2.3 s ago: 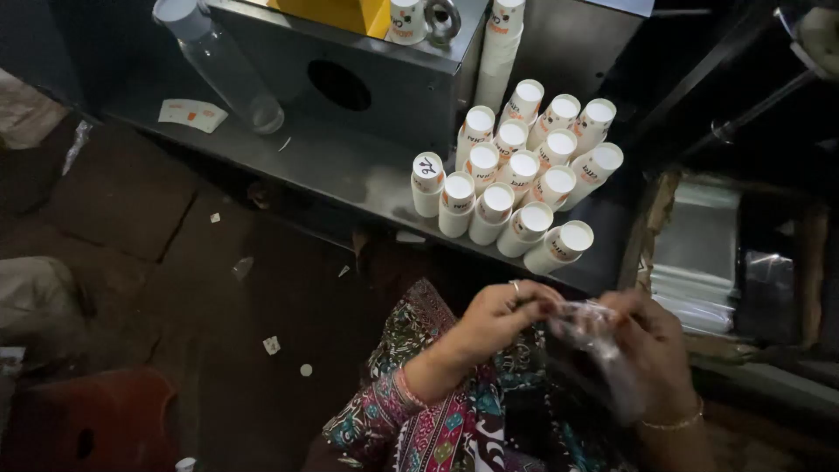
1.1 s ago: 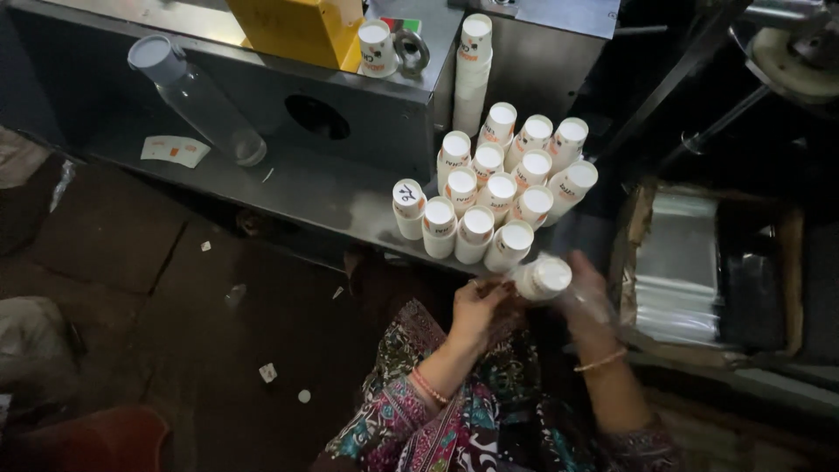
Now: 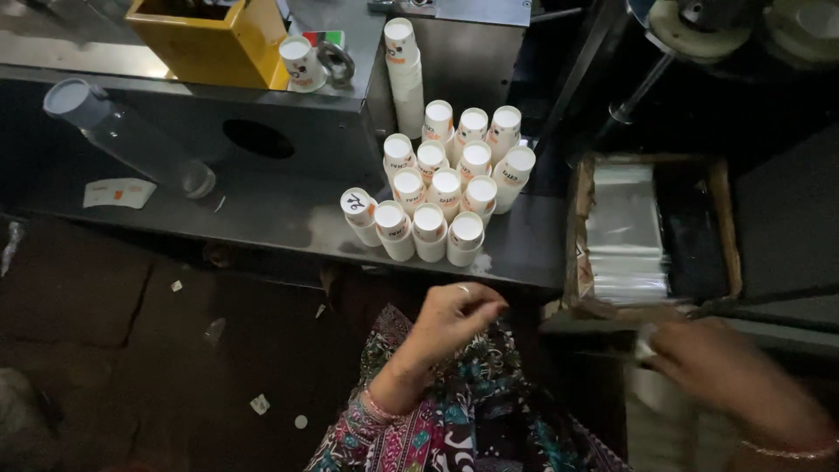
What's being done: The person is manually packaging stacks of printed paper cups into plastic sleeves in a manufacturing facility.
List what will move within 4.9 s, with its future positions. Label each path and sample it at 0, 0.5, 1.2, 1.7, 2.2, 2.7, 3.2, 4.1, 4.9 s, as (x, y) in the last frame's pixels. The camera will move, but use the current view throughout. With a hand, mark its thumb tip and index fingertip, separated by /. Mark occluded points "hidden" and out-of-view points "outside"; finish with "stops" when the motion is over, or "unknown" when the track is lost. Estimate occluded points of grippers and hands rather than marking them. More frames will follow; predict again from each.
stack of paper cups: (513, 174) (513, 174) (513, 174) (509, 223) (501, 258) (501, 258) (501, 258) (504, 255) (509, 362)
clear plastic sleeve: hidden hidden (516, 351) (490, 366) (522, 373) (558, 393) (516, 377) (535, 249) (510, 356)
left hand: (499, 307)/(502, 301) (490, 305)/(492, 306) (514, 297)/(507, 302) (503, 330)/(488, 335) (513, 329)/(528, 292) (522, 351)/(524, 338) (509, 322)/(512, 320) (483, 264)/(481, 259) (520, 356)/(524, 306)
right hand: (655, 365)/(659, 359) (590, 231)/(596, 227) (543, 331)/(535, 321) (517, 230)/(522, 206) (517, 338)/(508, 309) (560, 338)/(559, 337) (575, 343)/(586, 369) (522, 228)/(517, 228) (543, 294)/(544, 284)

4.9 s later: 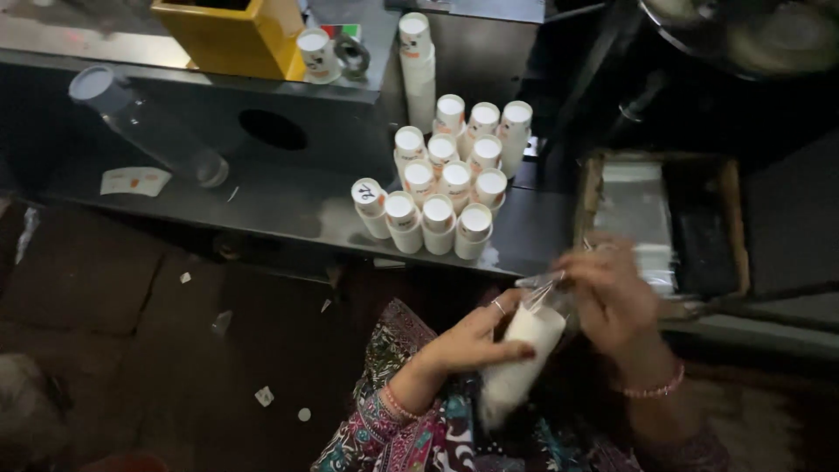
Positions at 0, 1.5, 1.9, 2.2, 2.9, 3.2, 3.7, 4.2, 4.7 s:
stack of paper cups: (515, 131) (515, 131) (515, 131) (522, 148) (509, 243) (509, 243) (509, 243) (519, 269) (520, 368)
clear plastic sleeve: hidden (570, 313) (510, 358) (504, 363) (530, 352) (521, 365) (532, 367) (592, 252) (521, 364)
left hand: (533, 352)/(538, 304) (541, 301)/(548, 292) (518, 322)/(509, 322) (511, 334)/(505, 329) (505, 337)/(526, 312) (507, 316)/(516, 293) (528, 351)/(524, 342) (491, 276)/(489, 270) (507, 277)/(513, 267)
right hand: (559, 291)/(560, 280) (587, 336)/(582, 332) (544, 192)/(548, 177) (522, 151)/(539, 131) (563, 308)/(551, 289) (558, 350)/(549, 352) (524, 307)/(527, 309) (532, 248)/(528, 247) (534, 314)/(524, 308)

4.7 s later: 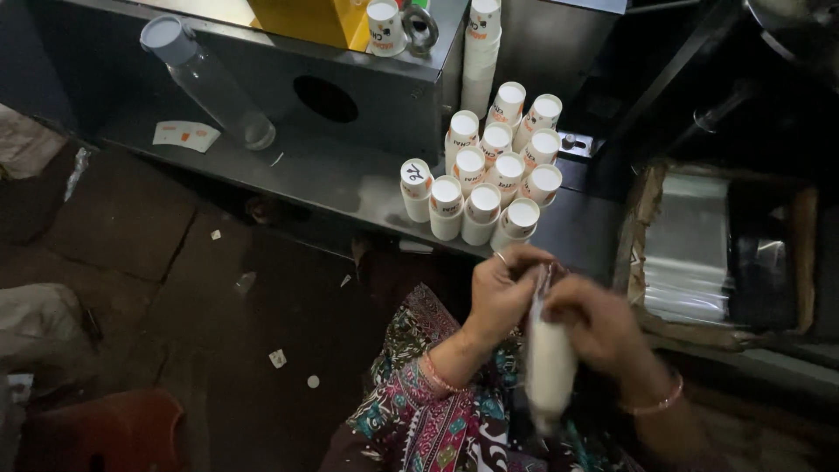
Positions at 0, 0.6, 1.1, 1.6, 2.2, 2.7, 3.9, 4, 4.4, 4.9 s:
stack of paper cups: (516, 223) (516, 223) (516, 223) (516, 223) (516, 223) (516, 223) (530, 355) (541, 369) (535, 381) hidden
clear plastic sleeve: hidden hidden hidden (666, 266) (606, 333) (588, 380) (530, 351) (541, 369) (532, 384) hidden
left hand: (542, 268)/(549, 258) (593, 356)/(592, 324) (560, 310)/(559, 305) (561, 280)/(568, 282) (567, 309)/(579, 293) (556, 325)/(549, 332) (512, 260)/(515, 252) (523, 266)/(528, 257) (564, 354)/(569, 325) (555, 323)/(557, 319)
right hand: (567, 308)/(557, 301) (582, 376)/(587, 354) (680, 247)/(692, 228) (683, 286)/(679, 275) (600, 319)/(587, 307) (565, 327)/(570, 331) (535, 288)/(533, 282) (532, 322)/(527, 312) (559, 363)/(571, 341) (714, 281)/(715, 296)

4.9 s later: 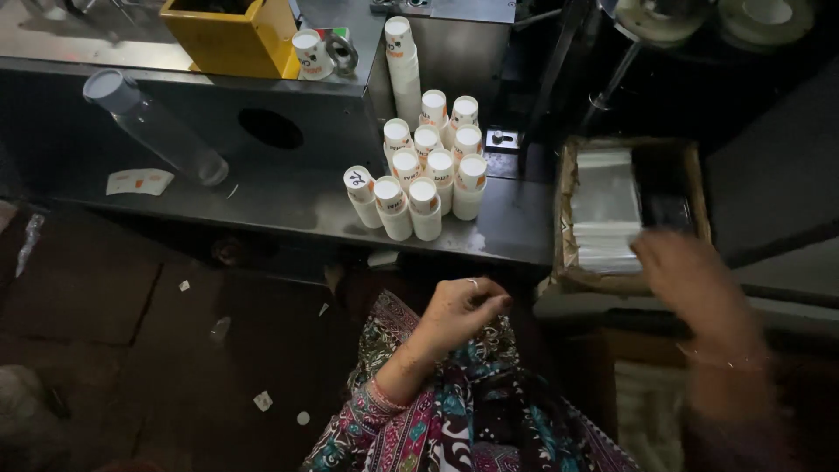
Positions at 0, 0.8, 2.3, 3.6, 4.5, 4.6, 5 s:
stack of paper cups: (469, 185) (469, 185) (469, 185) (479, 316) (686, 371) (694, 400) hidden
clear plastic sleeve: hidden (578, 296) (488, 328) (477, 324) (686, 373) (694, 400) hidden
left hand: (501, 298)/(504, 295) (548, 281)/(543, 262) (467, 290)/(475, 281) (460, 251)/(461, 240) (485, 274)/(489, 275) (494, 277)/(498, 278) (479, 276)/(481, 275)
right hand: (636, 243)/(641, 258) (596, 289)/(592, 290) (517, 286)/(510, 296) (484, 252)/(479, 248) (674, 318)/(680, 318) (661, 283)/(654, 277) (630, 215)/(626, 211)

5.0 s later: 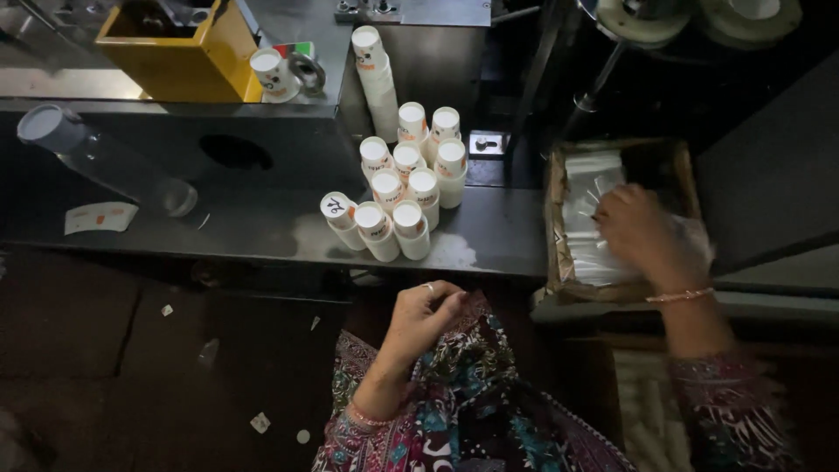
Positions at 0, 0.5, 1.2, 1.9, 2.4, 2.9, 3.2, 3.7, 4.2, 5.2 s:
stack of paper cups: (451, 172) (451, 172) (443, 215) (417, 242) (417, 242) (415, 245) (417, 301) (443, 318) (577, 340) hidden
clear plastic sleeve: (662, 239) (501, 310) (439, 344) (460, 361) (494, 322) (439, 250) (429, 300) (458, 309) (609, 343) hidden
left hand: (458, 296)/(460, 294) (494, 309)/(493, 289) (441, 316)/(445, 310) (422, 326)/(431, 307) unknown
right hand: (604, 216)/(601, 212) (531, 305)/(530, 302) (444, 214)/(453, 197) (456, 330)/(451, 332) (451, 272)/(455, 268) (419, 225)/(422, 217) (431, 251)/(427, 245) (460, 279)/(467, 248) (578, 333)/(589, 332) (559, 214)/(562, 198)

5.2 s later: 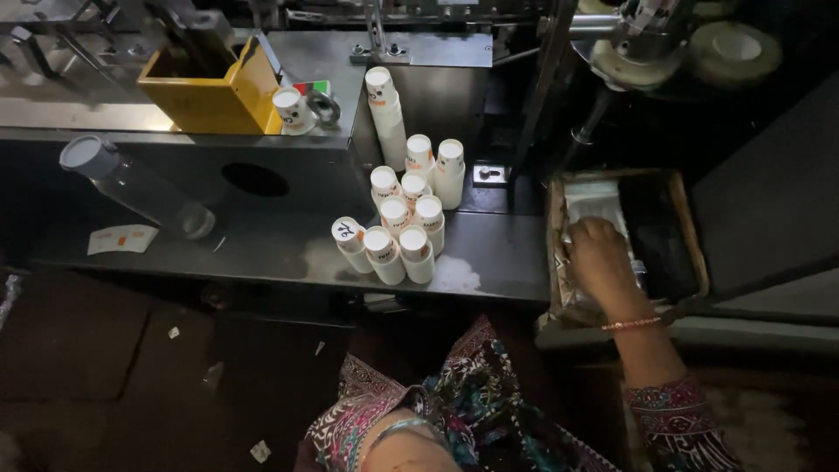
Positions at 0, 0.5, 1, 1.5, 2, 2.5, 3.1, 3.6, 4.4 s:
stack of paper cups: (450, 172) (450, 172) (450, 172) (450, 172) (450, 172) (450, 172) (467, 232) (440, 261) (440, 261)
clear plastic sleeve: hidden (597, 228) (569, 303) (505, 345) (489, 359) (475, 360) (470, 368) (474, 365) (484, 339)
right hand: (571, 245)/(574, 229) (617, 244)/(620, 241) (600, 303)/(603, 299) (570, 343)/(550, 342) (311, 312)/(314, 292) (475, 272)/(479, 247) (469, 233)/(472, 211) (458, 333)/(455, 315) (477, 295)/(478, 294)

